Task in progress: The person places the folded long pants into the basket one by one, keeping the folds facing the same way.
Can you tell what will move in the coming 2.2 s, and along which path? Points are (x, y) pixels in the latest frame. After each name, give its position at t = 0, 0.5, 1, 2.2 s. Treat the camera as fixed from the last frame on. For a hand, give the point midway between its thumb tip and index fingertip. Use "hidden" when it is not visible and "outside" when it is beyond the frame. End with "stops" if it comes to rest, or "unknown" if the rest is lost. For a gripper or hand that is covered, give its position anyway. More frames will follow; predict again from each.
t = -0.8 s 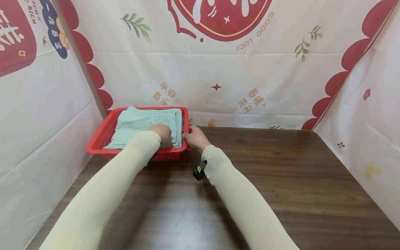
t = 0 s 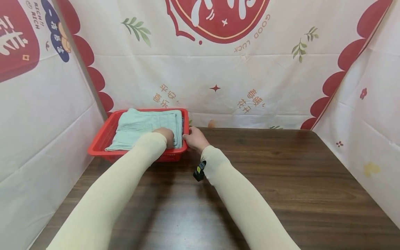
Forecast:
left hand: (178, 145) (177, 129) (185, 122) unknown

